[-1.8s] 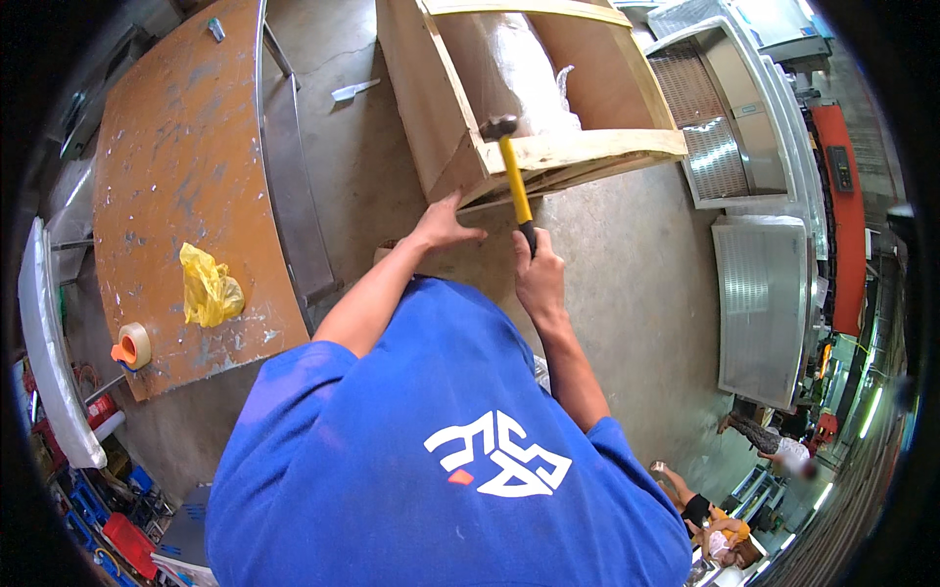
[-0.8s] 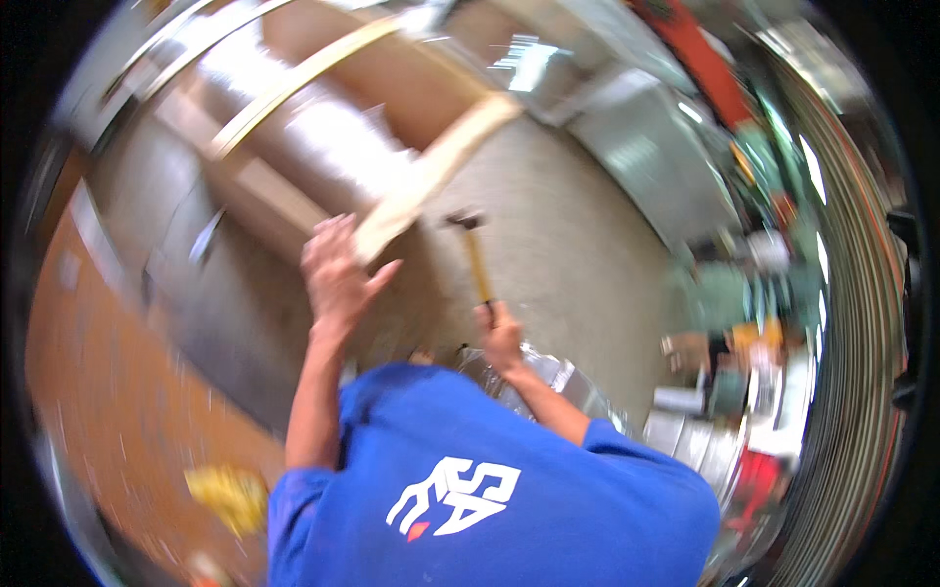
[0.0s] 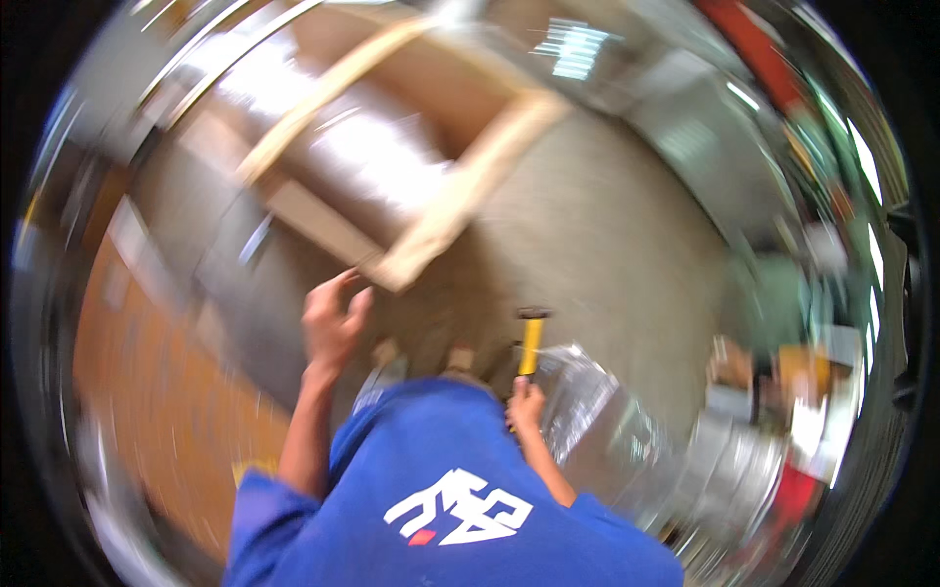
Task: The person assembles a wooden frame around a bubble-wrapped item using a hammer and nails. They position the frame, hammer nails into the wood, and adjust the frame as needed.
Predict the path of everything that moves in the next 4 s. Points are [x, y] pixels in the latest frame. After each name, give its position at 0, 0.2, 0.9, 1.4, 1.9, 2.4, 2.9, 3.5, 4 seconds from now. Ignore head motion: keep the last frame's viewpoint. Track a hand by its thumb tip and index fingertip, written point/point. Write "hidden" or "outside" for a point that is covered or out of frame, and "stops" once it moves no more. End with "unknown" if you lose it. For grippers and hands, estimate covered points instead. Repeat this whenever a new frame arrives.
yellow-handled hammer: [530, 346] [524, 323] [526, 319] [505, 360] [565, 290] [581, 186] [445, 162] [404, 193] [414, 227]
left hand: [363, 297]/[351, 275] [332, 401]/[325, 397] [276, 485]/[270, 487] [241, 412]/[229, 410] [313, 358]/[307, 351] [399, 296]/[396, 295] [401, 310]/[396, 311] [400, 308]/[396, 310] [399, 289]/[396, 295]
right hand: [519, 374]/[517, 393] [521, 348]/[523, 366] [518, 341]/[525, 352] [500, 380]/[502, 393] [560, 317]/[557, 334] [588, 225]/[590, 232] [495, 151]/[485, 147] [452, 166]/[447, 163] [451, 195]/[445, 184]

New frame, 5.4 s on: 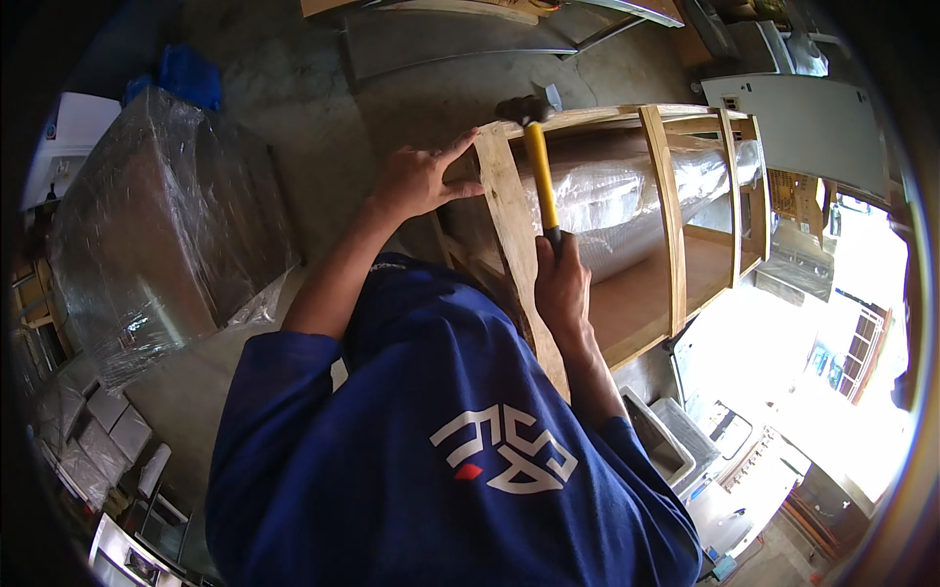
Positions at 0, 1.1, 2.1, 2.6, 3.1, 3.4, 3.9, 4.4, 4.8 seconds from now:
yellow-handled hammer: [540, 173] [498, 190] [534, 243] [482, 184] [508, 167] [488, 184] [520, 266] [533, 263] [482, 319]
left hand: [483, 193]/[475, 128] [449, 186]/[487, 134] [398, 200]/[398, 165] [375, 201]/[376, 173] [371, 187]/[372, 165] [375, 180]/[381, 158] [436, 207]/[468, 160] [464, 186]/[493, 180] [465, 189]/[493, 181]
right hand: [539, 241]/[549, 243] [469, 252]/[488, 250] [466, 256]/[479, 262] [450, 237]/[458, 249] [441, 225]/[463, 228] [447, 245]/[456, 257] [466, 289]/[476, 294] [489, 275]/[492, 282] [438, 306]/[429, 315]

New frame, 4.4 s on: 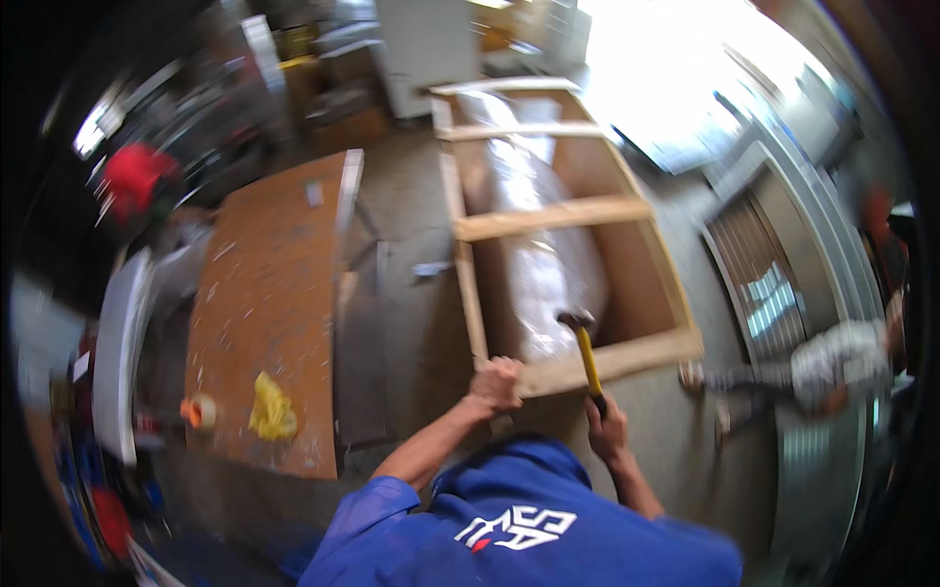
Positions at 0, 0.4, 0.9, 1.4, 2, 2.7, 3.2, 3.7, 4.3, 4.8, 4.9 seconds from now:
yellow-handled hammer: [587, 362] [621, 411] [574, 410] [419, 303] [359, 343] [390, 340] [416, 337] [414, 331] [394, 277] [420, 240] [433, 240]
small metal nail: hidden hidden hidden hidden hidden hidden hidden hidden hidden [240, 282] [283, 231]
left hand: [515, 396]/[514, 373] [519, 399]/[517, 377] [217, 340]/[212, 311] [51, 372]/[41, 357] [54, 360]/[42, 347] [190, 368]/[186, 341] [306, 419]/[306, 419] [302, 423]/[300, 424] [279, 432]/[280, 436] [245, 280]/[245, 282] [287, 232]/[286, 233]
right hand: [589, 402]/[595, 397] [602, 445]/[607, 449] [548, 442]/[546, 454] [429, 356]/[437, 365] [391, 384]/[397, 377] [396, 362]/[406, 371] [422, 379]/[428, 395] [417, 371]/[421, 387] [397, 308]/[402, 319] [415, 270]/[422, 283] [423, 269]/[429, 282]

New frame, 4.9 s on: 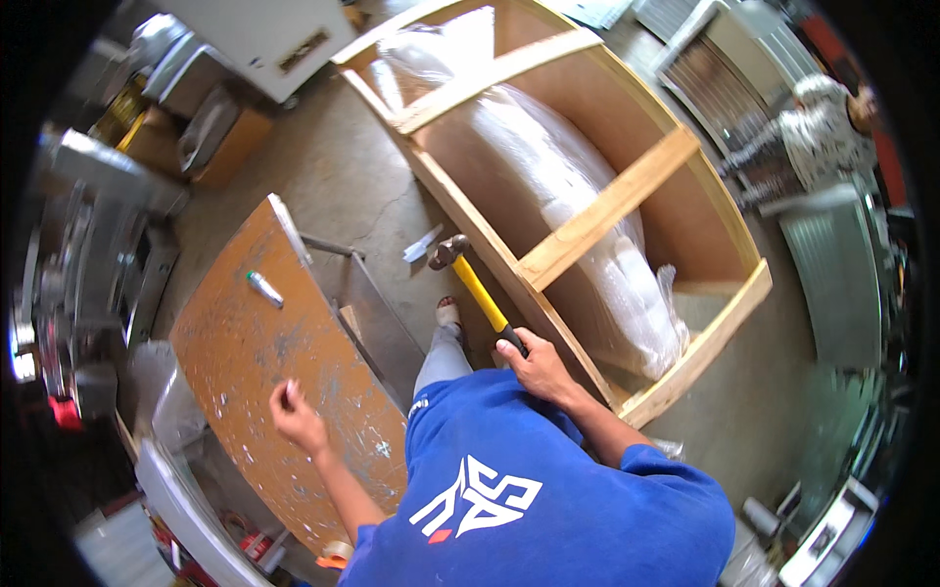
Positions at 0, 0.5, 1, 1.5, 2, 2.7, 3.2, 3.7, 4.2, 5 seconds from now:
yellow-handled hammer: [479, 293] [618, 319] [627, 330] [657, 382] [715, 427] [802, 282] [741, 145] [614, 91] [587, 169] [602, 178]
small metal nail: [288, 387] [530, 279] [585, 292] [636, 305] [682, 318] [754, 237] [711, 191] [640, 184] [652, 196] [651, 192]
wooden cross slat: [611, 205] [611, 205] [631, 189] [619, 188] [619, 188] [619, 188] [619, 188] [619, 188] [624, 196] [628, 194]
left hand: [293, 386]/[292, 385] [529, 280]/[528, 273] [545, 259]/[542, 249] [539, 257]/[536, 247] [681, 322]/[678, 318] [754, 241]/[749, 240] [715, 195]/[711, 194] [642, 185]/[642, 193] [653, 194]/[652, 202] [652, 191]/[653, 197]
right hand: [500, 344]/[505, 346] [592, 360]/[583, 375] [608, 378]/[597, 390] [634, 425]/[622, 432] [700, 462]/[693, 460] [792, 310]/[791, 318] [757, 187]/[760, 179] [659, 122]/[648, 110] [631, 163]/[613, 154] [639, 175]/[624, 164]

